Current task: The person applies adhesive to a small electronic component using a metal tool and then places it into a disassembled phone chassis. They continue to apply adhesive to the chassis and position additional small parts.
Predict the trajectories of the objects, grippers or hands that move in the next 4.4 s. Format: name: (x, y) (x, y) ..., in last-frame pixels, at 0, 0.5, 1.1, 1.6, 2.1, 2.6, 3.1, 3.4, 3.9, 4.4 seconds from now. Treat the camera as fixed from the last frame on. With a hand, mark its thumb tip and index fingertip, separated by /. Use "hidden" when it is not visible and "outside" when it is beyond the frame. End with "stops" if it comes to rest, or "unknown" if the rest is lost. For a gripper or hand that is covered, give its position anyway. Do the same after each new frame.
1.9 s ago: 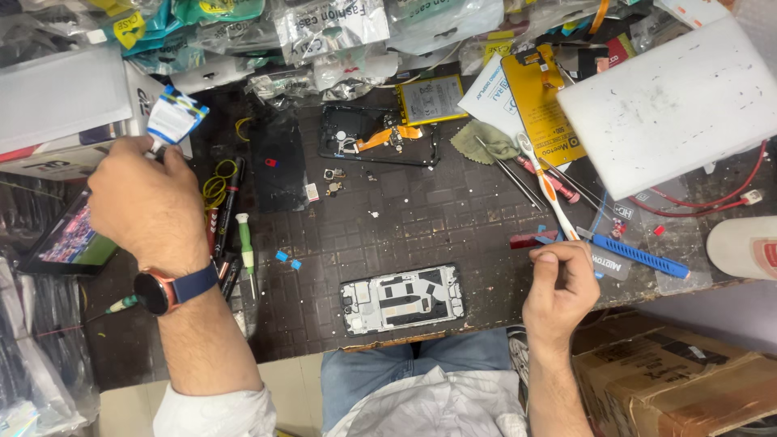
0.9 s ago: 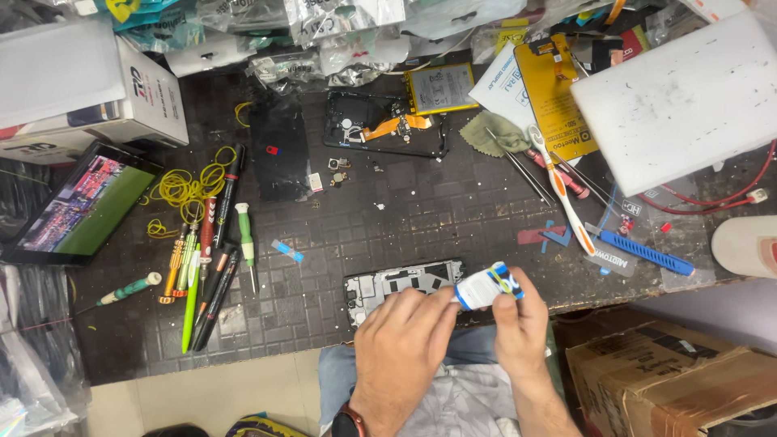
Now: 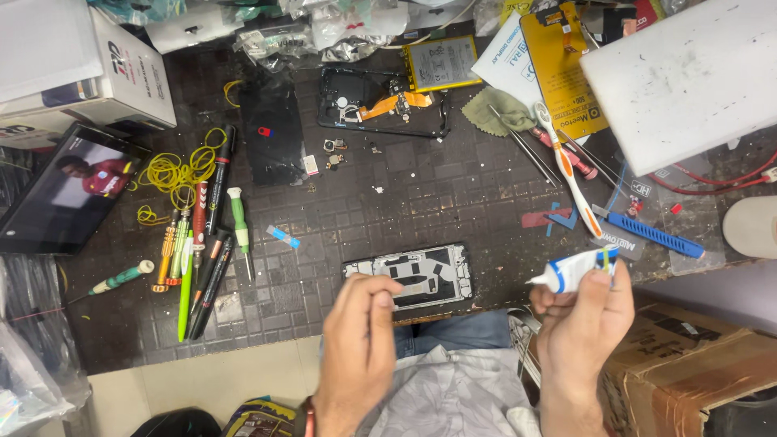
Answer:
white and blue glue tube: (577, 269) (554, 308) (551, 281) (531, 244) (504, 228) stops
small white glue cap: hidden (446, 331) (424, 333) (403, 315) (416, 309) (438, 336) (447, 336) (452, 334) stops
long steel tweezers: (533, 158) (533, 158) (533, 158) (533, 158) (533, 158) (538, 156) (616, 326) (574, 342) (570, 346) (561, 323)
left hand: (381, 292)/(393, 286) (481, 338)/(481, 312) (455, 343)/(457, 322) (402, 319)/(425, 284) (423, 315)/(414, 290) (441, 332)/(439, 318) (450, 338)/(445, 319) (450, 337)/(451, 318) (448, 336)/(454, 310) (443, 340)/(457, 316)
right hand: (602, 266)/(582, 261) (585, 313)/(562, 308) (579, 290)/(565, 273) (541, 246)/(554, 224) (545, 187)/(551, 169) (552, 179)/(562, 173) (558, 324)/(563, 315) (510, 344)/(520, 327) (499, 338)/(513, 324) (495, 332)/(505, 322)

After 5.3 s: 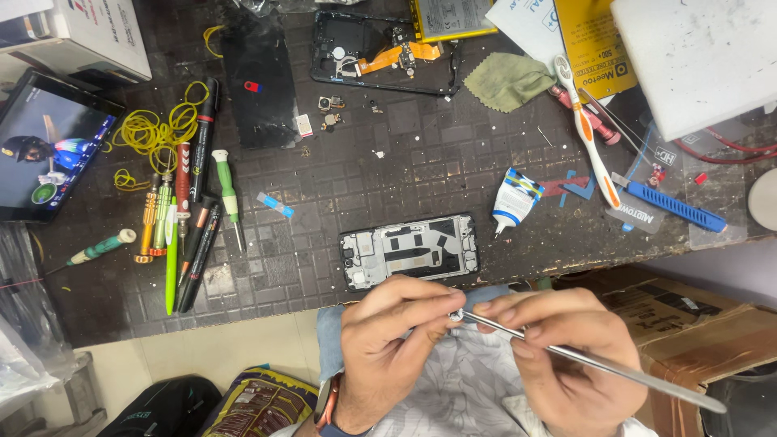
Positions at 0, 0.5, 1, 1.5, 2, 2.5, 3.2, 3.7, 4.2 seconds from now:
long steel tweezers: (583, 358) (580, 364) (576, 344) (577, 343) (577, 334) (578, 347) (577, 335) (573, 290) (571, 294)
left hand: (449, 312)/(458, 297) (450, 314)/(465, 291) (448, 312)/(465, 287) (451, 311)/(465, 285) (452, 312)/(467, 283) (453, 312)/(465, 286) (453, 314)/(464, 287) (448, 310)/(464, 293) (452, 314)/(469, 310)
right hand: (516, 333)/(534, 325) (500, 335)/(516, 332) (501, 327)/(513, 315) (505, 326)/(519, 313) (510, 320)/(514, 306) (507, 324)/(517, 313) (504, 317)/(516, 307) (509, 304)/(519, 295) (517, 307)/(523, 297)

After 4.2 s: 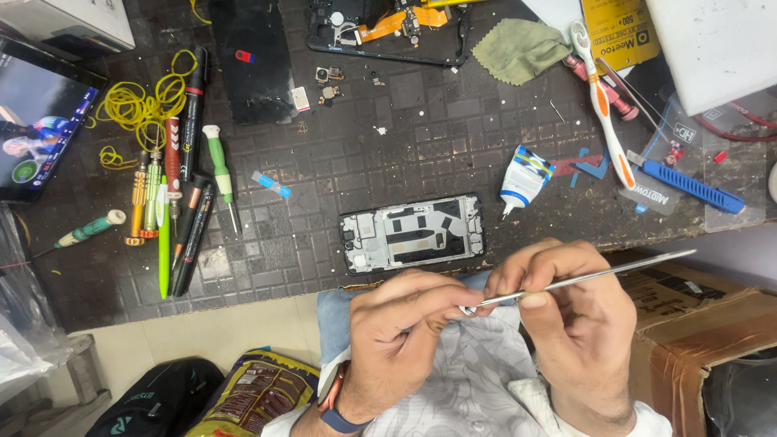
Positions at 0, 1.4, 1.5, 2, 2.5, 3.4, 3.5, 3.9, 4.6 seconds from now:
small white glue cap: (467, 310) (457, 325) (463, 331) (468, 323) (463, 321) (453, 311) (453, 311) (453, 306) (453, 318)
long steel tweezers: (583, 278) (579, 334) (585, 342) (572, 324) (589, 336) (592, 357) (595, 354) (594, 305) (542, 280)
left hand: (456, 298)/(474, 294) (462, 322)/(468, 309) (465, 326)/(474, 316) (467, 321)/(482, 312) (460, 321)/(474, 306) (452, 306)/(465, 293) (451, 306)/(465, 293) (452, 304)/(462, 290) (455, 312)/(464, 303)
right hand: (525, 291)/(531, 281) (527, 335)/(540, 322) (535, 344)/(550, 327) (541, 336)/(548, 321) (551, 341)/(560, 320) (514, 339)/(537, 325) (516, 334)/(538, 321) (518, 309)/(533, 290) (515, 297)/(515, 285)

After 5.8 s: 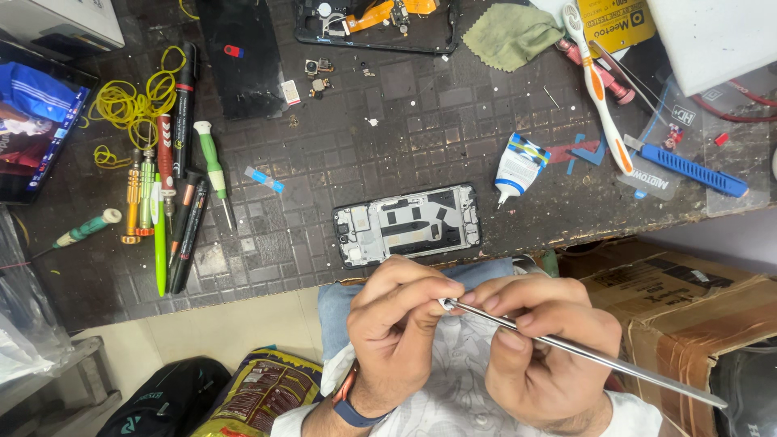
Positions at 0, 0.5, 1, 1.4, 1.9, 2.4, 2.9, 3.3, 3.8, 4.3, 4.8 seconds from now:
small white glue cap: (447, 303) (448, 304) (455, 302) (452, 309) (451, 310) (452, 311) (452, 309) (444, 295) (451, 297) (457, 288) (453, 285)
long steel tweezers: (583, 352) (568, 290) (581, 275) (596, 319) (587, 360) (576, 378) (513, 372) (506, 365) (544, 373) (583, 355) (547, 360)
left hand: (446, 296)/(456, 286) (449, 298)/(458, 289) (453, 298)/(464, 287) (453, 306)/(461, 291) (454, 309)/(455, 293) (455, 310)/(458, 295) (457, 309)/(457, 293) (450, 301)/(449, 283) (454, 298)/(460, 283) (455, 287)/(463, 274) (455, 284)/(462, 270)
right hand: (504, 334)/(534, 314) (513, 298)/(529, 283) (515, 290)/(525, 275) (520, 321)/(543, 299) (511, 338)/(538, 326) (509, 347)/(543, 332) (472, 351)/(520, 362) (470, 336)/(505, 344) (494, 340)/(544, 338) (507, 327)/(537, 313) (492, 333)/(526, 328)

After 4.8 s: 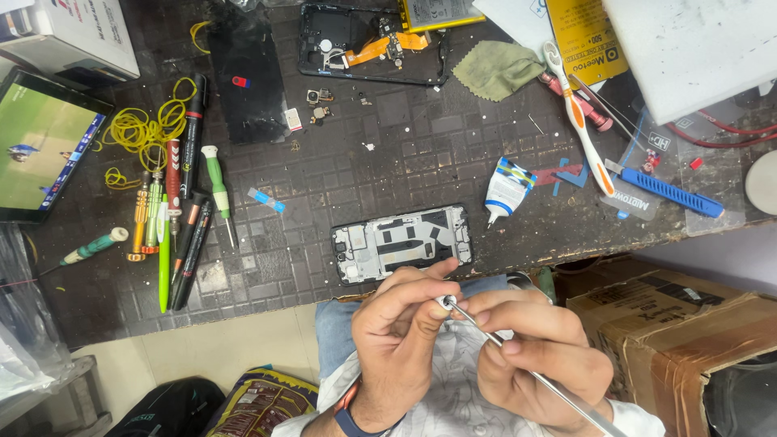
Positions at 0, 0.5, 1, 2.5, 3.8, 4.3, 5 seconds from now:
small white glue cap: (446, 301) (443, 298) (432, 300) (413, 299) (433, 292) stops
long steel tweezers: (535, 374) (500, 374) (524, 356) (470, 316) (475, 307) (475, 304) (484, 306)
left hand: (448, 300)/(454, 286) (445, 299)/(450, 286) (435, 312)/(445, 287) (432, 295)/(430, 293) (413, 277)/(436, 286) (413, 275)/(436, 284) (414, 281)/(438, 289)
right hand: (483, 348)/(515, 342) (464, 346)/(490, 342) (484, 336)/(507, 329) (484, 318)/(491, 295) (485, 314)/(477, 289) (481, 303)/(484, 301) (463, 302)/(479, 293)

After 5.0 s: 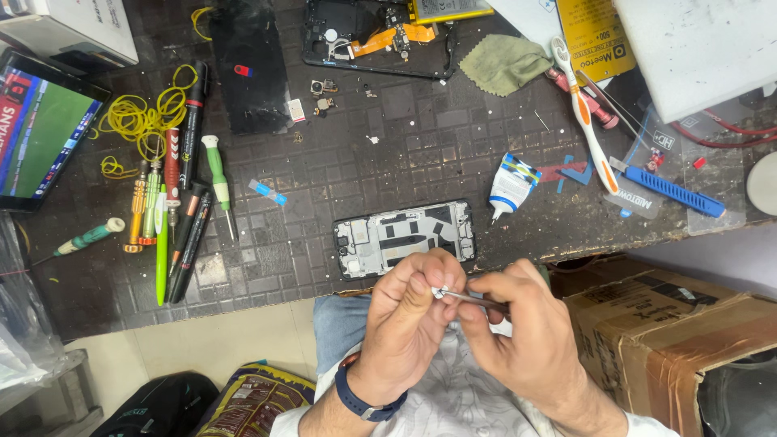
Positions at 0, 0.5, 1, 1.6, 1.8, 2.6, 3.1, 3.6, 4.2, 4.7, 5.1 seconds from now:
small white glue cap: (438, 291) (436, 294) (437, 304) (439, 306) (442, 298) (441, 294) (449, 307) (429, 296) (429, 300) (429, 297) (433, 296)
long steel tweezers: (486, 302) (478, 296) (476, 308) (484, 315) (478, 305) (471, 297) (472, 309) (466, 297) (472, 300) stops
left hand: (417, 276)/(440, 285) (416, 277)/(437, 288) (415, 290)/(438, 300) (414, 285)/(438, 301) (419, 284)/(444, 295) (420, 282)/(446, 288) (429, 290)/(458, 306) (408, 276)/(436, 295) stops
right hand: (464, 298)/(481, 289) (470, 297)/(479, 280) (480, 302)/(484, 298) (464, 313)/(473, 301) (468, 307)/(479, 302) (472, 295)/(479, 289) (474, 310)/(467, 324) (470, 284)/(484, 288) (475, 290)/(485, 282) (475, 292)/(493, 287) (465, 297)/(480, 288)

